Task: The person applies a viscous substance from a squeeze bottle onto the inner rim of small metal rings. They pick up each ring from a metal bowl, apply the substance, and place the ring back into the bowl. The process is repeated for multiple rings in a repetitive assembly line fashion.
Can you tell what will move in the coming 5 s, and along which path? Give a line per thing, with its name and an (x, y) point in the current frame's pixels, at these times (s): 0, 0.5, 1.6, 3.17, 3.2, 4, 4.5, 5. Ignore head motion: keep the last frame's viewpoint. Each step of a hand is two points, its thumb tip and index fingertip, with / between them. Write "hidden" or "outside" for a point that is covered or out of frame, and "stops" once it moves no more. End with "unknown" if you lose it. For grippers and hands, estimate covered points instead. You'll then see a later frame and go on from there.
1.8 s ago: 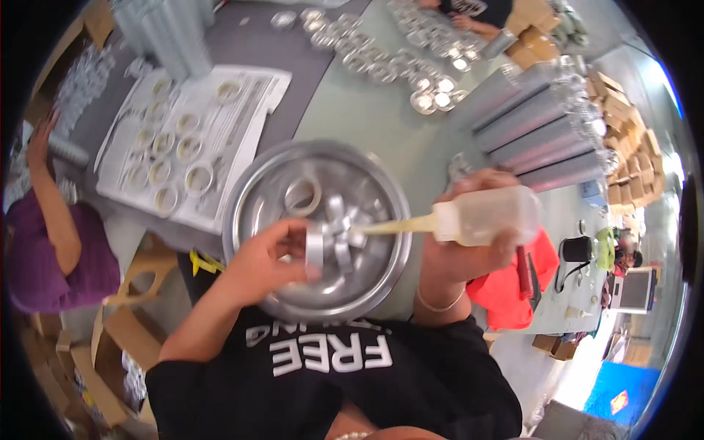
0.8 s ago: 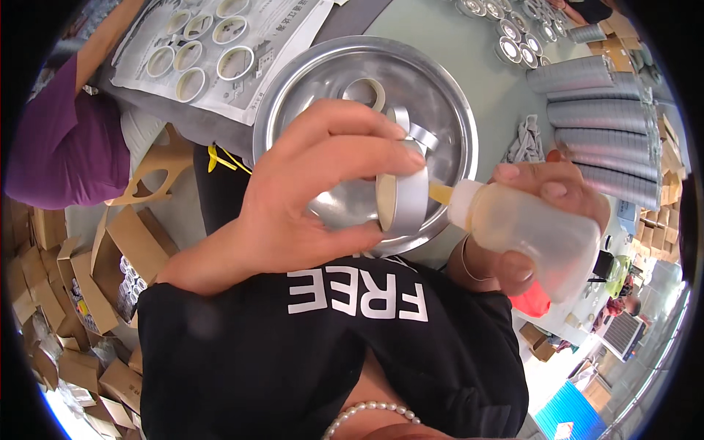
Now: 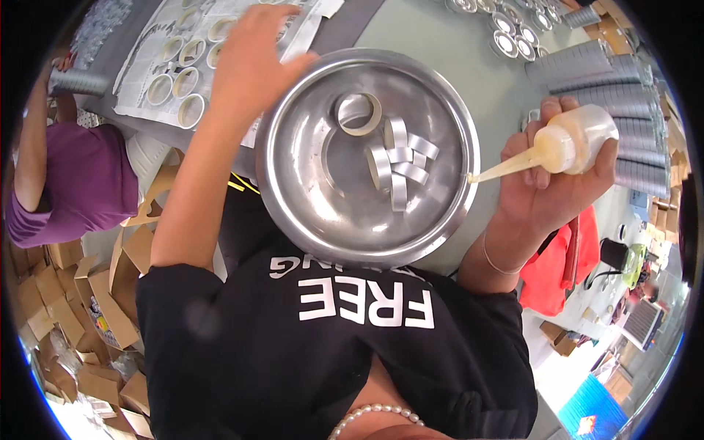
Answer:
plastic squeeze bottle: (574, 141) (588, 158) (576, 216) (525, 229) (526, 222) (568, 138) (575, 147) (491, 256)
small silver ring: (321, 98) (276, 45) stops
small silver ring: (359, 112) (361, 150) (365, 161) (386, 222) (387, 223) (225, 121) stops
small silver ring: hidden hidden hidden hidden hidden (345, 167) (342, 156) (360, 181)
left hand: (304, 59)/(305, 13) (358, 173)/(364, 123) (359, 187)/(373, 118) (376, 235)/(399, 176) (372, 231)/(401, 183) (223, 142)/(207, 106) (337, 179)/(348, 130) (343, 176)/(365, 160)
right hand: (615, 152)/(567, 105) (632, 178)/(585, 115) (606, 279)/(603, 162) (491, 254)/(535, 171) (507, 252)/(534, 163) (611, 149)/(560, 97) (621, 163)/(566, 100) (447, 301)/(544, 214)

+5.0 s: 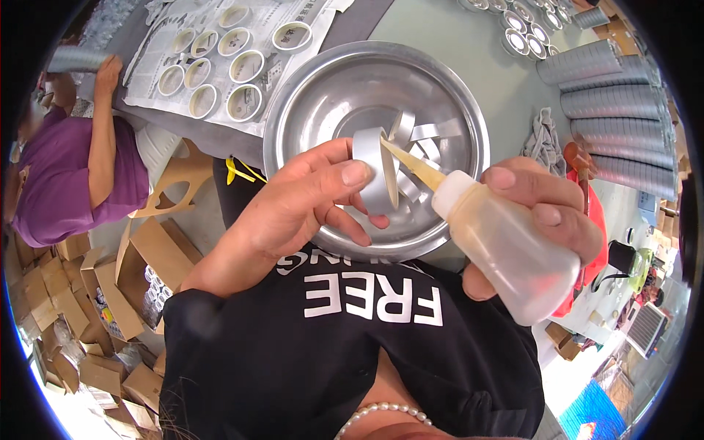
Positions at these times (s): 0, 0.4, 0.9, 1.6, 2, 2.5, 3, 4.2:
plastic squeeze bottle: (508, 244) (507, 229) (524, 145) (570, 127) (589, 144) (529, 229) (507, 228) (566, 128)
small silver ring: (376, 170) (381, 178) (397, 196) (266, 83) stops
small silver ring: hidden hidden hidden (385, 172) (387, 174) (373, 183) (374, 185) (174, 99)
left hand: (361, 161)/(381, 150) (380, 222)/(383, 128) (367, 211)/(391, 183) (249, 123)/(219, 80) (380, 197)/(392, 146) (339, 135)/(383, 171) (376, 228)/(383, 136) (174, 97)/(139, 86)
right hand: (462, 292)/(561, 201) (468, 257)/(539, 167) (543, 140)/(501, 102) (612, 137)/(558, 93) (632, 168)/(580, 103) (492, 299)/(561, 173) (470, 269)/(531, 168) (608, 135)/(555, 91)

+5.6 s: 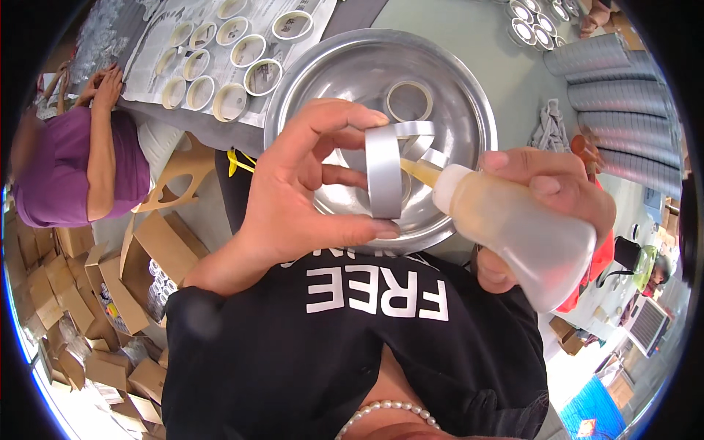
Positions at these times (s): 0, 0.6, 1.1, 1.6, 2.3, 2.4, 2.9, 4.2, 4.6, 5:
plastic squeeze bottle: (519, 229) (530, 101) (567, 113) (585, 124) (589, 131) (594, 145) (510, 222) (577, 114) (608, 134) (610, 143)
small silver ring: (384, 172) (371, 185) (247, 95) stops
small silver ring: (408, 101) (408, 101) (408, 101) (415, 105) (376, 114) (367, 116) (381, 160) (233, 141) (218, 107) (218, 107)
left hand: (387, 230)/(379, 115) (348, 192)/(356, 140) (244, 119)/(231, 86) (397, 120)/(425, 88) (365, 136)/(379, 93) (357, 135)/(368, 84) (342, 111)/(396, 154) (240, 161)/(225, 123) (363, 139)/(382, 91) (380, 128)/(418, 112)
right hand: (474, 265)/(544, 168) (571, 99)/(505, 74) (609, 117)/(552, 74) (627, 137)/(571, 79) (635, 152)/(575, 81) (636, 172)/(586, 89) (460, 256)/(567, 180) (616, 119)/(564, 76) (643, 153)/(604, 92) (648, 168)/(603, 99)

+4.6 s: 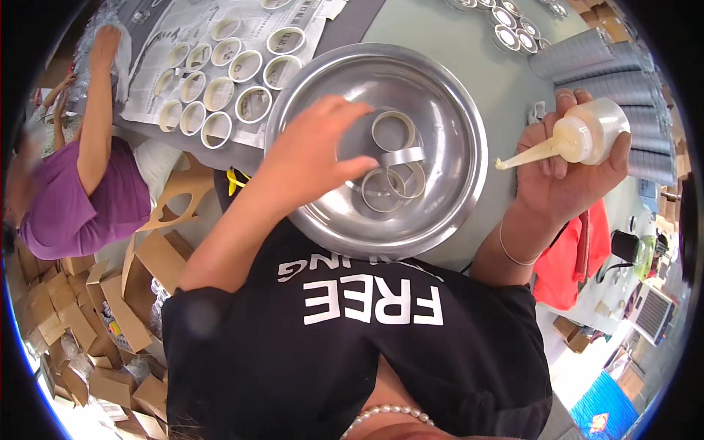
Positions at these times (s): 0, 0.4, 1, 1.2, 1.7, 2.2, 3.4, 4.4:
plastic squeeze bottle: (590, 132) (591, 141) (583, 140) (583, 140) (542, 210) (497, 229) (563, 120) (589, 142)
small silver ring: (393, 131) (394, 134) (367, 145) (364, 133) (373, 151) (375, 166) (183, 150) (224, 135)
small silver ring: (403, 156) (403, 156) (403, 156) (403, 156) (403, 156) (403, 156) (403, 156) (408, 138)
left hand: (355, 157)/(370, 110) (371, 144)/(407, 126) (334, 157)/(363, 105) (339, 156)/(372, 108) (333, 113)/(385, 143) (367, 175)/(379, 135) (195, 157)/(176, 144) (413, 161)/(409, 116)
right hand: (626, 146)/(583, 91) (632, 160)/(581, 98) (628, 155)/(572, 91) (629, 157)/(571, 91) (533, 254)/(585, 145) (447, 264)/(538, 186) (603, 119)/(548, 81) (634, 168)/(581, 95)

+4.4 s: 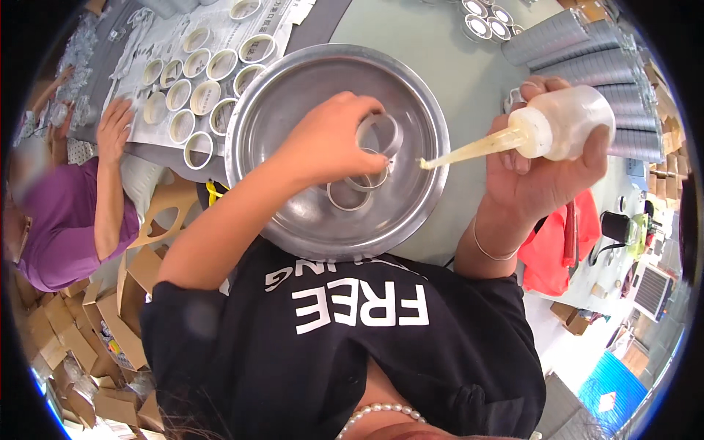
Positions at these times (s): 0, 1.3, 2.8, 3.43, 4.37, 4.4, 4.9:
plastic squeeze bottle: (563, 123) (511, 155) (549, 112) (548, 127) (463, 216) (463, 210) (471, 108)
small silver ring: (377, 136) (377, 186) (147, 132) stops
small silver ring: (367, 174) hidden (332, 133) (307, 156) (337, 192) (337, 194) (345, 206)
left hand: (384, 159)/(378, 114) (339, 199)/(370, 156) (341, 152)/(333, 115) (301, 176)/(309, 132) (357, 238)/(338, 147) (359, 236)/(343, 151) (346, 230)/(355, 184)
right hand: (615, 146)/(551, 74) (526, 168)/(496, 97) (600, 124)/(533, 68) (599, 146)/(534, 75) (430, 269)/(473, 162) (437, 266)/(476, 154) (505, 89)/(440, 79)

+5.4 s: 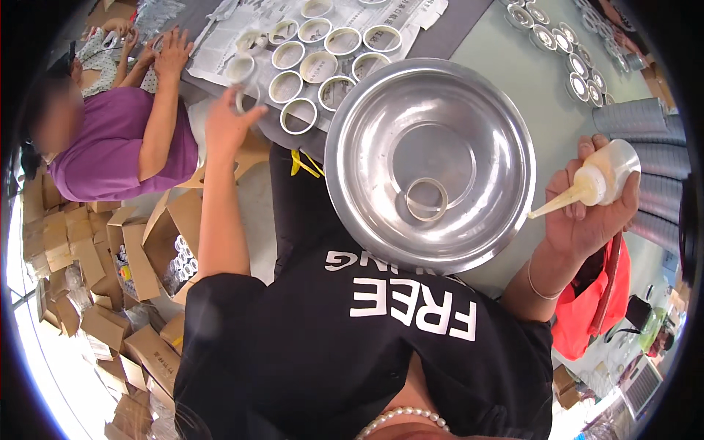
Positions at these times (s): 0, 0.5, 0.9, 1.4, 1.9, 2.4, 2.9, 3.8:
plastic squeeze bottle: (606, 173) (611, 178) (618, 189) (596, 253) (544, 274) (561, 245) (560, 168) (619, 160)
small silver ring: (248, 99) (261, 79) stops
small silver ring: (426, 199) (432, 204) (418, 184) (438, 179) (447, 200) (457, 220) (465, 230) (249, 69)
left hand: (262, 108)/(237, 91) (417, 216)/(456, 191) (404, 199)/(426, 161) (421, 135)/(458, 175) (445, 176)/(459, 179) (440, 258)/(471, 180) (439, 238)/(480, 229) (253, 81)/(229, 66)
right hand: (639, 177)/(600, 137) (645, 192)/(605, 143) (653, 209)/(613, 146) (593, 287)/(631, 212) (495, 293)/(580, 246) (548, 272)/(579, 194) (589, 158)/(538, 138) (647, 177)/(622, 140)

